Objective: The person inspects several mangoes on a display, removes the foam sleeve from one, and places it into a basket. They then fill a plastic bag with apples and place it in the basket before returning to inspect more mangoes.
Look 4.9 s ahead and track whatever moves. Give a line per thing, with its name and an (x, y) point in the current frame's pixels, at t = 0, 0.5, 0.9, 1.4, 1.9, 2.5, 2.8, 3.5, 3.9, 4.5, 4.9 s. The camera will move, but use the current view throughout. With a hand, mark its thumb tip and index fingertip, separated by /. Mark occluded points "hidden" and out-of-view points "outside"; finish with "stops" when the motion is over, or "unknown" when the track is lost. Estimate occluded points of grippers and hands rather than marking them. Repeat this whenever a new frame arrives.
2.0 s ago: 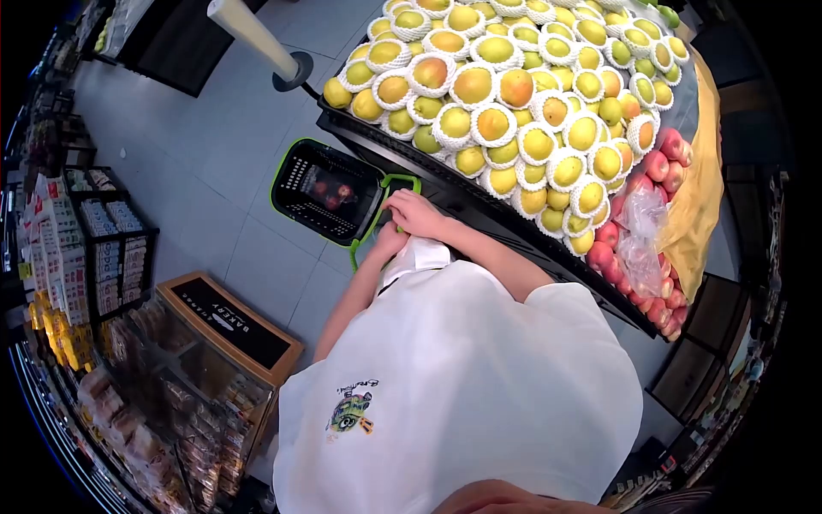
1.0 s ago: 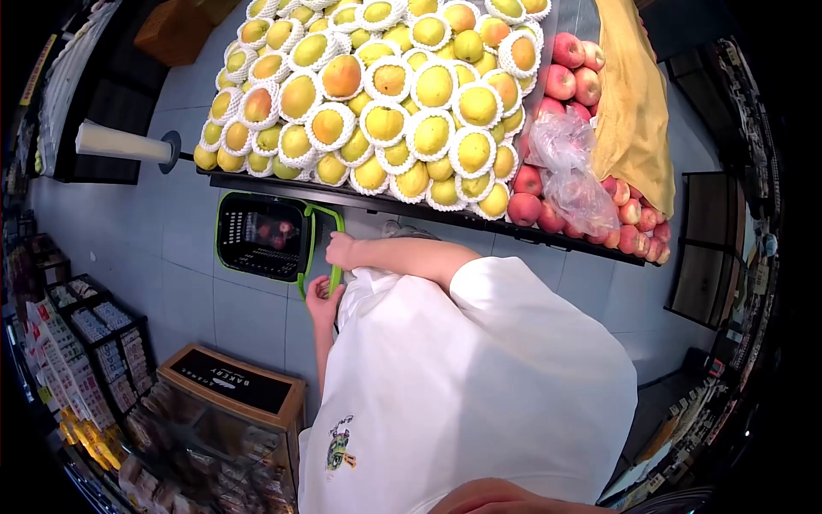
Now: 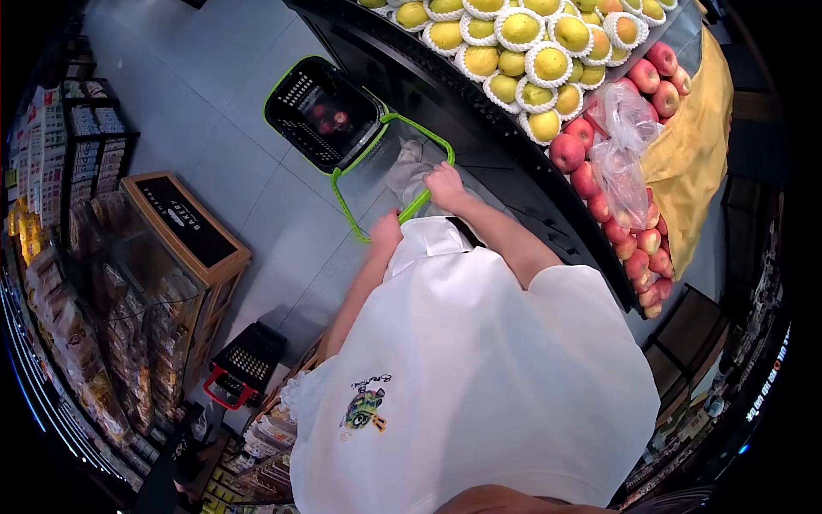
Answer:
green and black shopping basket: (324, 116) (369, 148) (400, 168) (430, 196) (448, 219) (438, 208) (430, 201) (430, 200) (441, 202) (472, 221) (472, 221)
clear plastic bag of apples: (329, 117) (329, 117) (329, 117) (329, 117) (329, 117) (329, 117) (419, 185) (424, 186) (479, 216) (541, 308) (615, 297)
left hand: (399, 227)/(397, 216) (453, 259)/(448, 252) (492, 277)/(482, 276) (512, 303)/(502, 293) (522, 317)/(517, 303) (442, 218)/(437, 216) (429, 189)/(419, 175) (434, 203)/(432, 201) (480, 239)/(476, 244) (642, 413)/(647, 391) (695, 394)/(692, 381)
right hand: (433, 192)/(432, 190) (484, 231)/(483, 230) (510, 245)/(508, 245) (536, 280)/(535, 279) (547, 290)/(546, 286) (549, 320)/(546, 310) (555, 316)/(548, 319) (549, 322)/(544, 320) (542, 316)/(535, 299) (632, 323)/(613, 289) (672, 323)/(663, 300)

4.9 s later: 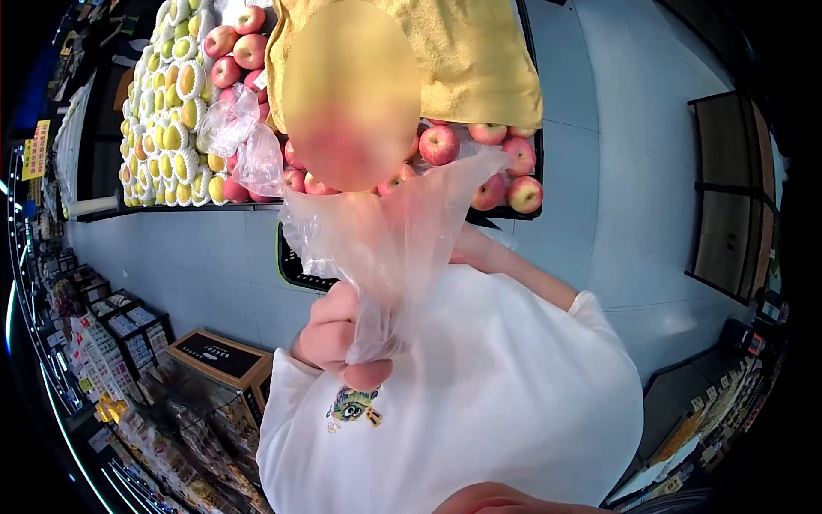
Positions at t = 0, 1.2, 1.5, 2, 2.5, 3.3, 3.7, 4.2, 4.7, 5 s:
clear plastic bag of apples: (385, 244) (418, 127) (403, 126) (369, 137) (369, 138) (350, 138) (362, 144) stops
red apple: hidden hidden hidden (358, 147) (357, 147) (302, 148) (293, 228) (428, 211) (506, 193) (543, 176)
left hand: (375, 393)/(388, 351) (368, 118)/(377, 114) (354, 123)/(352, 108) (281, 126)/(292, 131) (350, 155)/(347, 134) (324, 164)/(305, 132) (298, 255)/(292, 203) (436, 243)/(414, 171) (476, 194)/(474, 155) (455, 161)/(456, 142)
right hand: (414, 229)/(394, 207) (448, 155)/(446, 148) (447, 154)/(445, 146) (437, 161)/(439, 149) (414, 174)/(431, 147) (392, 173)/(431, 138) (406, 175)/(441, 145) (453, 204)/(441, 188) (523, 194)/(511, 180) (568, 179)/(540, 165)

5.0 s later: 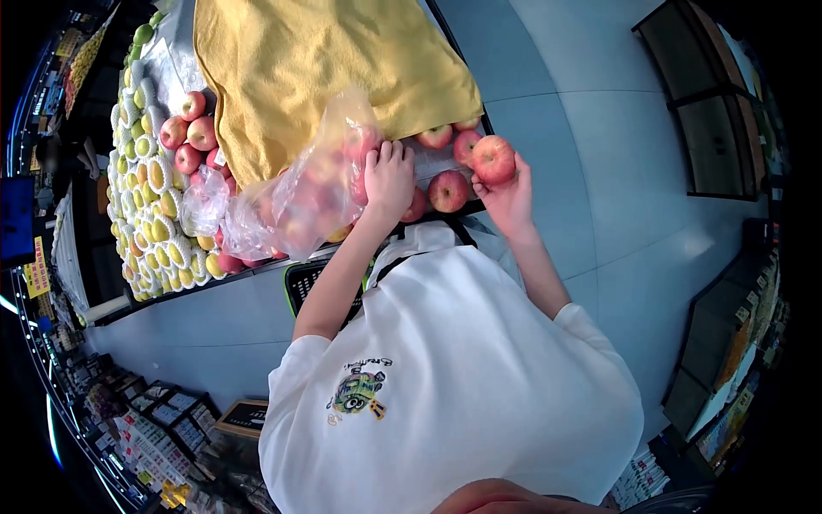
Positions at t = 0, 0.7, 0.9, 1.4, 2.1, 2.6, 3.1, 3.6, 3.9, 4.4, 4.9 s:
clear plastic bag of apples: (316, 182) (316, 182) (316, 182) (316, 182) (316, 182) (316, 182) (316, 182) (316, 182) (326, 191) (332, 187) (340, 203)
red apple: (493, 159) (533, 152) (537, 160) (526, 153) (496, 144) (448, 150) (432, 155) stops
left hand: (411, 175)/(405, 157) (482, 155)/(464, 127) (493, 154)/(475, 124) (482, 153)/(464, 137) (434, 133)/(436, 109) (426, 120)/(421, 105) (386, 145)/(379, 136) (233, 250)/(230, 246) (283, 224)/(290, 208) (336, 193)/(321, 168) (358, 203)/(338, 176)
right hand: (518, 154)/(489, 150) (540, 149)/(530, 145) (545, 157)/(534, 153) (525, 154)/(533, 146) (497, 139)/(498, 135) (440, 153)/(452, 125) (423, 153)/(441, 138) (435, 144)/(445, 126) (445, 144)/(447, 128) (376, 185)/(382, 161) (381, 183)/(382, 163)

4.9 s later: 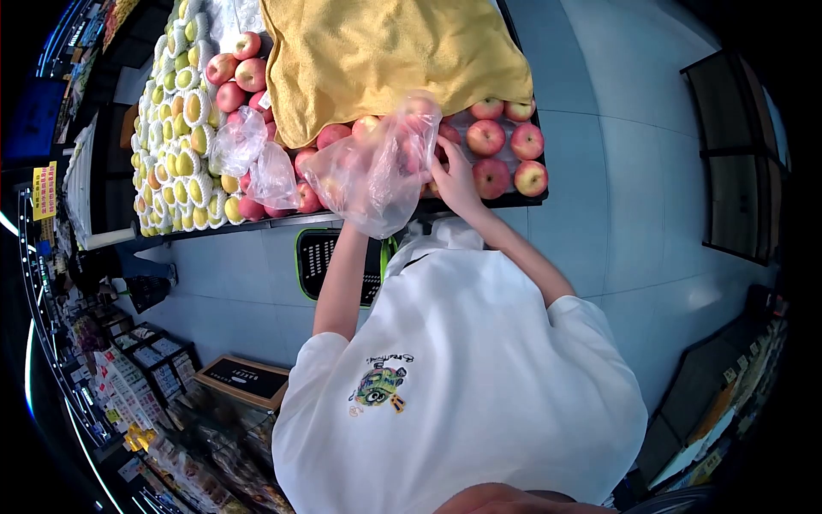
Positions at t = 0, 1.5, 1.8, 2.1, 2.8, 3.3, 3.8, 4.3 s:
clear plastic bag of apples: (383, 167) (364, 153) stops
red apple: (408, 153) (451, 226) (439, 231) (435, 234) (427, 238) (472, 215) (463, 221) (445, 199)
yellow towel: (389, 54) (389, 54) (389, 54) (389, 54) (356, 53) (351, 66) stops
left hand: (402, 169)/(388, 138) (482, 242)/(440, 208) (472, 243)/(431, 219) (468, 246)/(426, 224) (457, 245)/(415, 231) (498, 232)/(462, 200) (495, 237)/(459, 201) (378, 203)/(307, 210)
right hand: (429, 155)/(433, 137) (501, 104)/(503, 80) (500, 89)/(500, 84) (470, 16)/(470, 9) (426, 29)/(420, 9) (485, 108)/(485, 91) (481, 114)/(483, 94) (435, 180)/(421, 180)

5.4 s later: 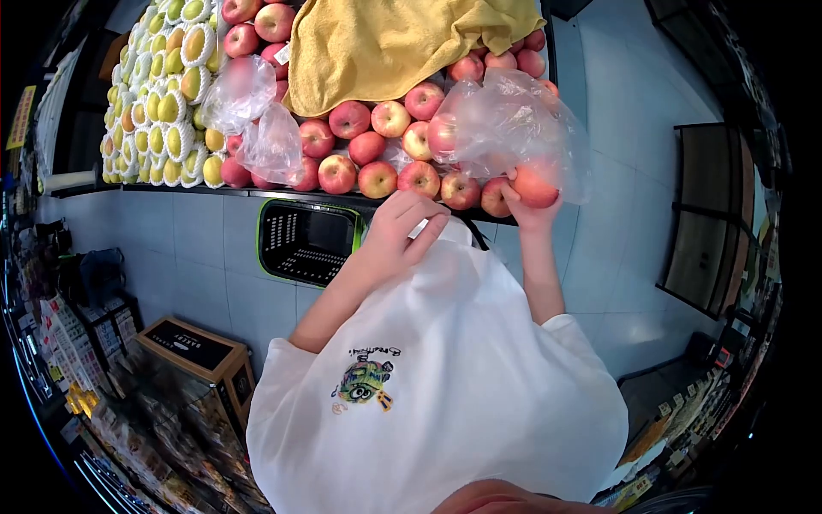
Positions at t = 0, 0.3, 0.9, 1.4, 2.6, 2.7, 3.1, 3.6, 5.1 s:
clear plastic bag of apples: (507, 128) (502, 127) (520, 195) (529, 261) (553, 255) (557, 254) (559, 248) (506, 143) (436, 66)
red apple: (536, 184) (522, 179) (544, 237) (540, 312) (557, 296) (560, 293) (567, 284) (532, 189) (485, 190)
yellow towel: (392, 45) (392, 45) (392, 28) (400, 22) (411, 14) (424, 19) (434, 37) (418, 26) (418, 26)
left hand: (443, 223)/(444, 215) (422, 206)/(420, 200) (472, 51)/(456, 23) (499, 32)/(502, 33) (543, 86)/(542, 82) (559, 111)/(557, 106) (545, 171)/(550, 161) (433, 183)/(438, 172) (409, 116)/(383, 78)
right hand: (560, 171)/(530, 151) (550, 164)/(521, 145) (569, 205)/(539, 177) (571, 289)/(549, 265) (585, 283)/(569, 262) (587, 279)/(571, 258) (590, 265)/(571, 246) (552, 151)/(518, 137) (502, 159)/(477, 137)

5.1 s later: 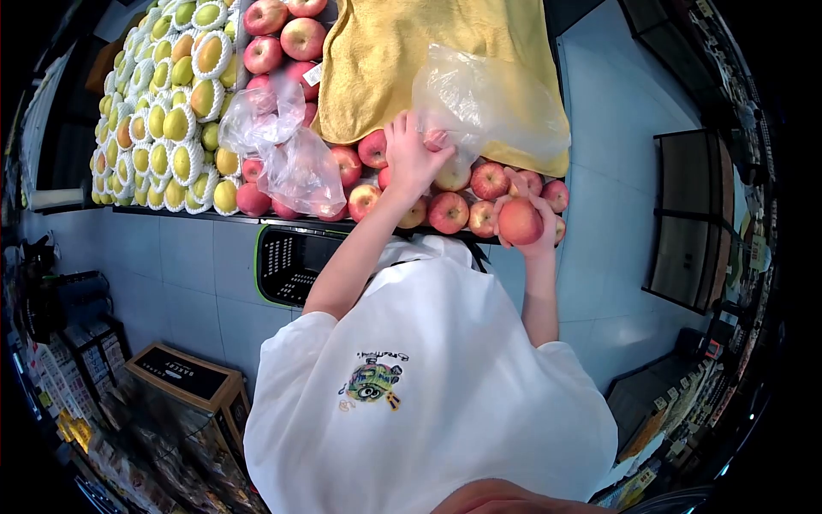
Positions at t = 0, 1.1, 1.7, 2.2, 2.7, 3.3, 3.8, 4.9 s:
clear plastic bag of apples: (485, 105) (444, 88) stops
red apple: (519, 221) (408, 141) (414, 132) (387, 138) (368, 157) outside outside hidden
crumpled clear plastic bag: (283, 145) (270, 137) (340, 158) (401, 225) (407, 208) (410, 167) (403, 158) (408, 156)
left hand: (448, 150)/(425, 111) (279, 161)/(255, 132) (323, 165)/(315, 151) (419, 197)/(417, 176) (389, 181)/(349, 131) outside outside outside
right hand: (536, 193)/(509, 171) (420, 115)/(394, 111) (425, 105)/(392, 105) (395, 118)/(374, 118) (389, 127)/(361, 128) (379, 190)/(387, 152) (377, 187)/(380, 158) (394, 194)/(392, 176)

